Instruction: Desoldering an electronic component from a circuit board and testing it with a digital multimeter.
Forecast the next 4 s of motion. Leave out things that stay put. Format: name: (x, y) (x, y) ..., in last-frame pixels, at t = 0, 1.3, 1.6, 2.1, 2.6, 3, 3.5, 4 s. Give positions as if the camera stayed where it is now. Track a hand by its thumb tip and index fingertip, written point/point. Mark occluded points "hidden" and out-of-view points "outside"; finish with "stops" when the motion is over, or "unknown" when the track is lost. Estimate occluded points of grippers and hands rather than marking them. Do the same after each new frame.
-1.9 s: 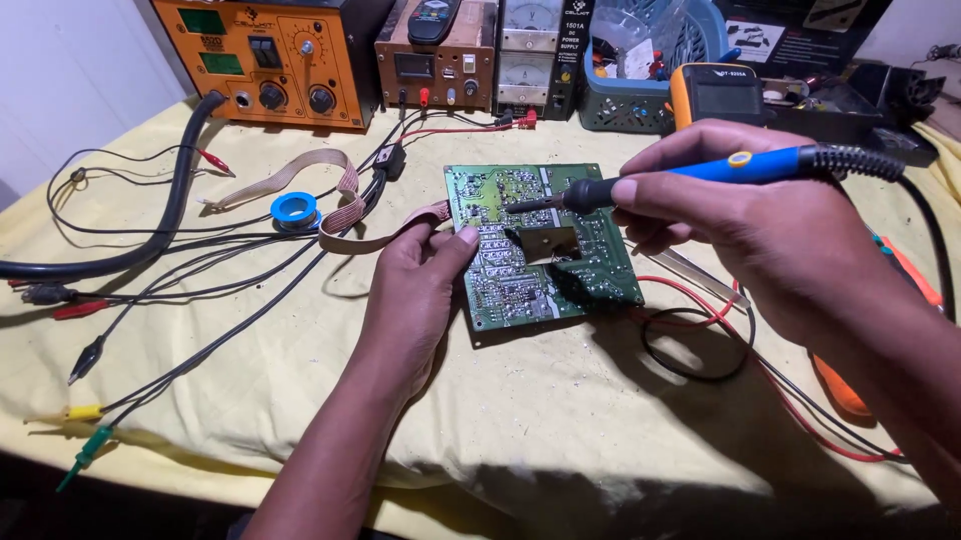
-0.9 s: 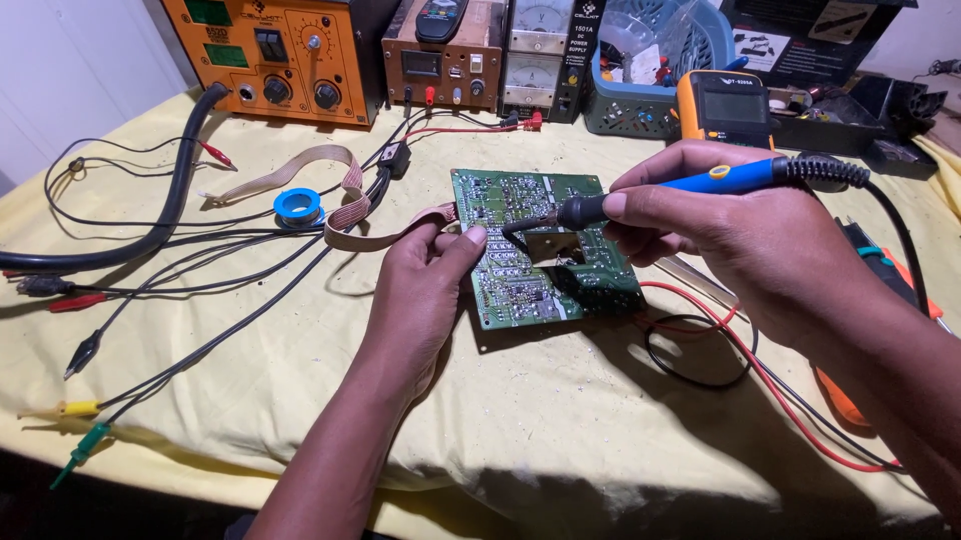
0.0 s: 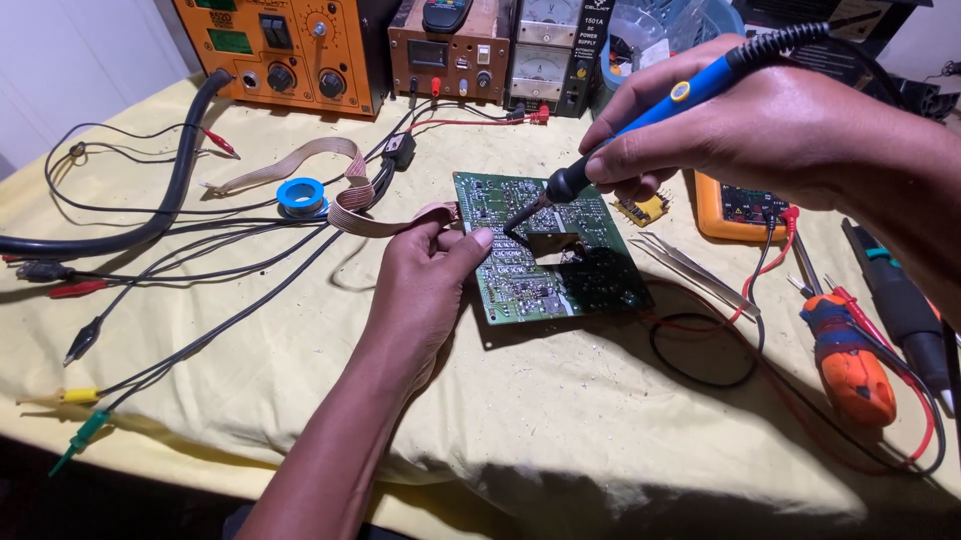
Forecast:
blue soldering iron: (661, 108) (652, 103) (663, 95) (807, 92) (760, 208) (750, 228) (722, 240) (721, 237)
left hand: (490, 230)/(482, 237) (488, 232)/(485, 233) (485, 227)/(477, 241) (482, 223)/(483, 203) (481, 220)/(482, 214) (480, 223)/(484, 208) (483, 222)/(487, 212) (484, 220)/(485, 220)
right hand: (593, 172)/(587, 161) (584, 168)/(583, 164) (593, 156)/(593, 154) (731, 90)/(730, 65) (670, 204)/(676, 192) (658, 224)/(653, 210) (633, 243)/(626, 232) (632, 242)/(626, 229)

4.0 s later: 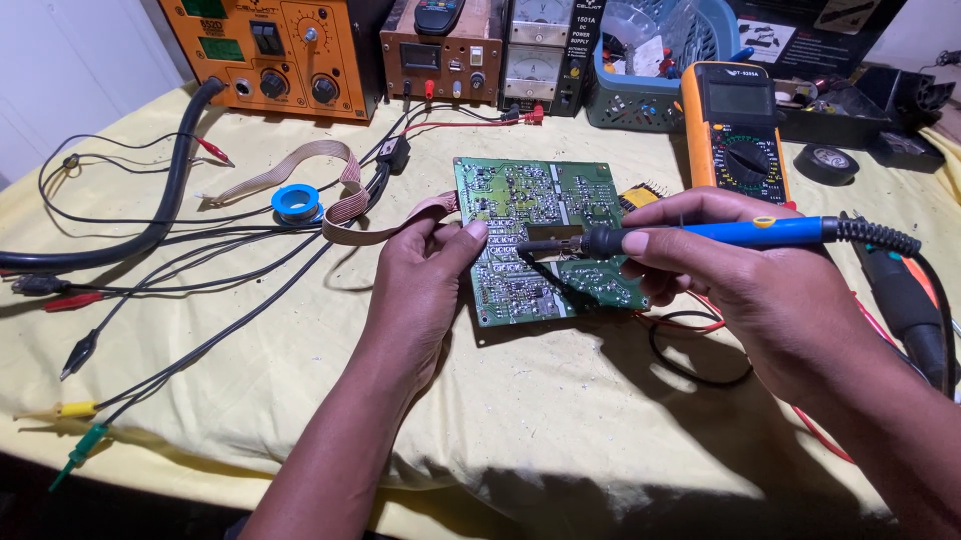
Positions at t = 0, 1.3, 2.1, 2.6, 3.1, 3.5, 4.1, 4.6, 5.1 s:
blue soldering iron: (721, 235) (677, 151) (679, 147) (725, 114) (712, 192) (711, 194) (713, 194) (699, 193) (681, 196)
right hand: (631, 242)/(625, 229) (594, 208)/(589, 209) (587, 204)/(589, 207) (622, 158)/(629, 164) (620, 229)/(622, 233) (619, 230)/(621, 235) (619, 233)/(621, 233) (605, 240)/(597, 238) (601, 245)/(589, 238)

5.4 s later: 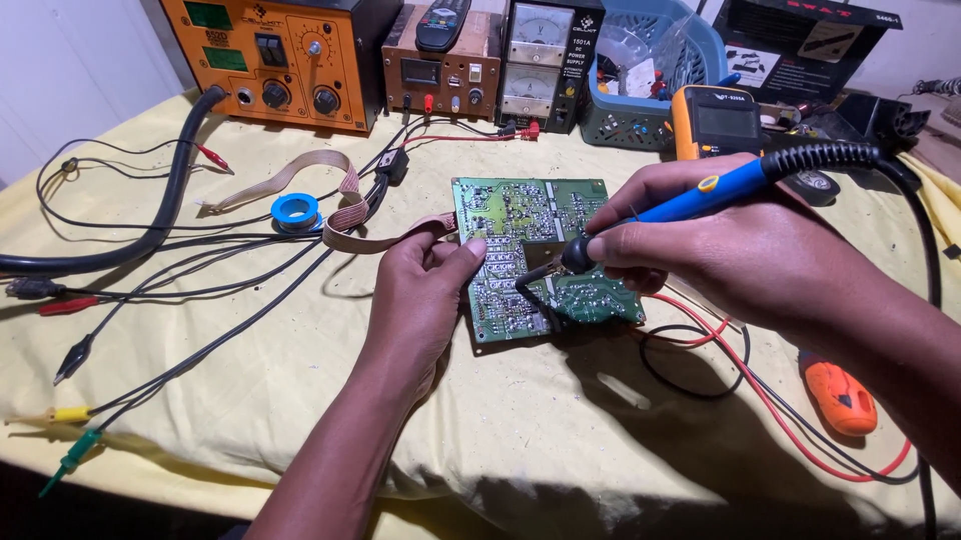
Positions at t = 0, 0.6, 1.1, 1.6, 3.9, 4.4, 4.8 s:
right hand: (590, 252)/(587, 249) (601, 235)/(605, 235) (597, 236)/(601, 238) (595, 239)/(599, 242) unknown

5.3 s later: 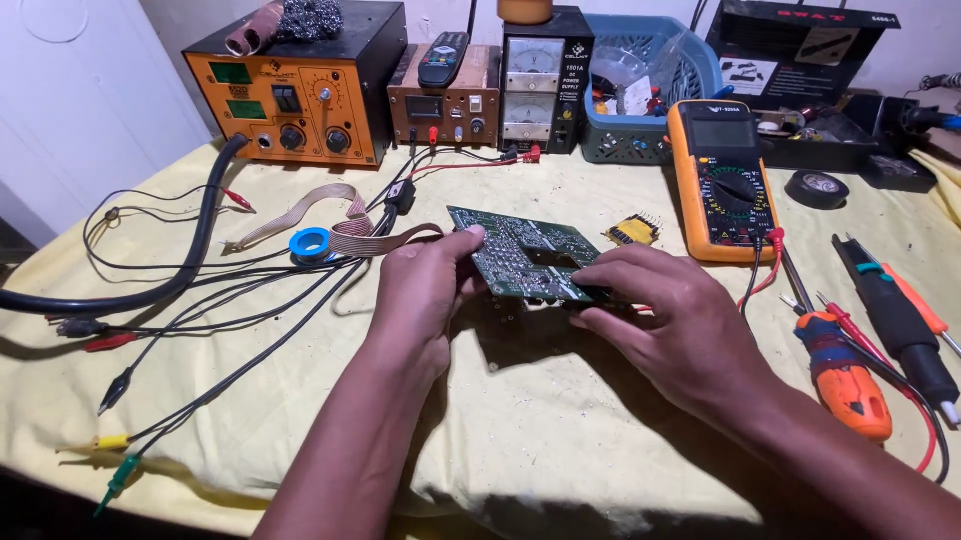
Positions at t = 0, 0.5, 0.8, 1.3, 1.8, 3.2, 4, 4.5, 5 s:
green and brown circuit board with ribbon cable: (538, 258) (535, 118) (515, 159) (488, 249) (494, 266) (504, 284) stops
metal tweezers: (678, 294) (678, 294) (678, 294) (666, 285) (666, 264) (561, 237) stops
left hand: (483, 232)/(478, 240) (452, 162)/(457, 168) (458, 161)/(468, 168) (450, 219)/(454, 229) (458, 230)/(460, 231) (473, 244)/(474, 241) (473, 244)/(475, 233) (474, 242)/(477, 236) (476, 240)/(482, 238)
right hand: (578, 319)/(574, 277) (592, 128)/(588, 112) (584, 141)/(578, 154) (648, 255)/(646, 257) (658, 245)/(659, 257) (576, 233)/(566, 235) stops

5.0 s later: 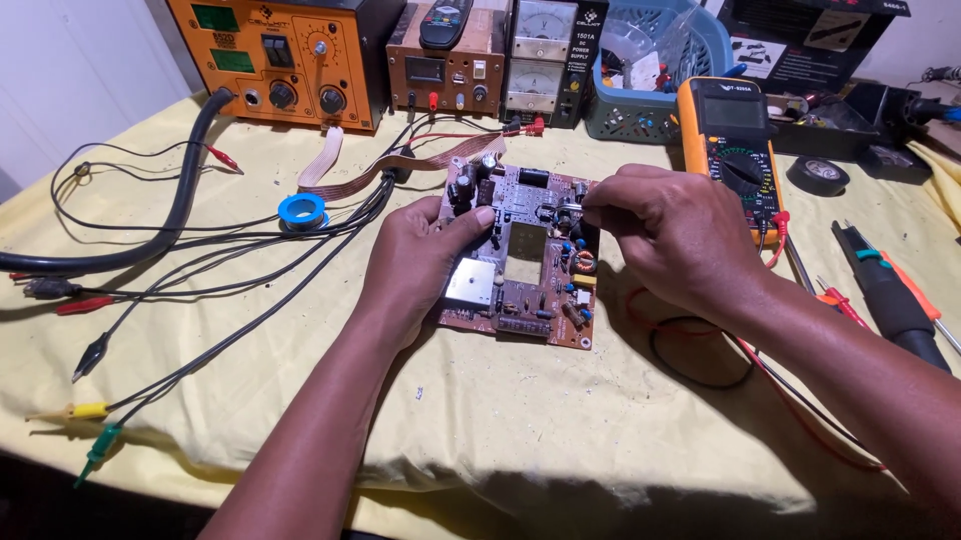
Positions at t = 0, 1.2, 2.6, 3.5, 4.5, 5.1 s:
green and brown circuit board with ribbon cable: (521, 255) (524, 255) (520, 254) (520, 256) (519, 251) (475, 204)
metal tweezers: (583, 208) (584, 209) (596, 211) (576, 205) (644, 211) (659, 232)
small black electronic component: hidden hidden (561, 208) (550, 206) (597, 170) (617, 194)
left hand: (491, 210)/(495, 209) (487, 216)/(494, 213) (483, 215)/(490, 214) (485, 217)/(489, 214) (482, 214)/(487, 207) (432, 182)/(431, 189)
right hand: (597, 205)/(587, 207) (604, 211)/(585, 208) (589, 216)/(590, 215) (582, 207)/(570, 204) (629, 202)/(621, 205) (651, 226)/(646, 229)

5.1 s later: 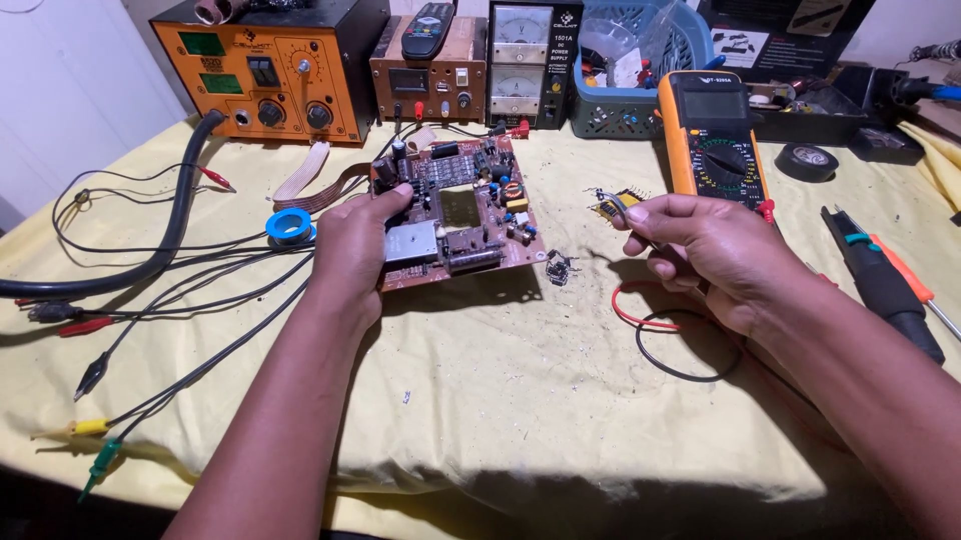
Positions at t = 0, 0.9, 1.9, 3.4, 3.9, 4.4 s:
green and brown circuit board with ribbon cable: (456, 210) (448, 240) stops
metal tweezers: (640, 228) (620, 227) (612, 260) (606, 268) stops
small black electronic component: (596, 192) (583, 213) (577, 217) hidden hidden hidden
left hand: (412, 190)/(412, 198) (411, 208)/(413, 216) stops
right hand: (631, 222)/(627, 225) (625, 234)/(624, 224) (609, 253)/(595, 256) (604, 254)/(585, 276) stops

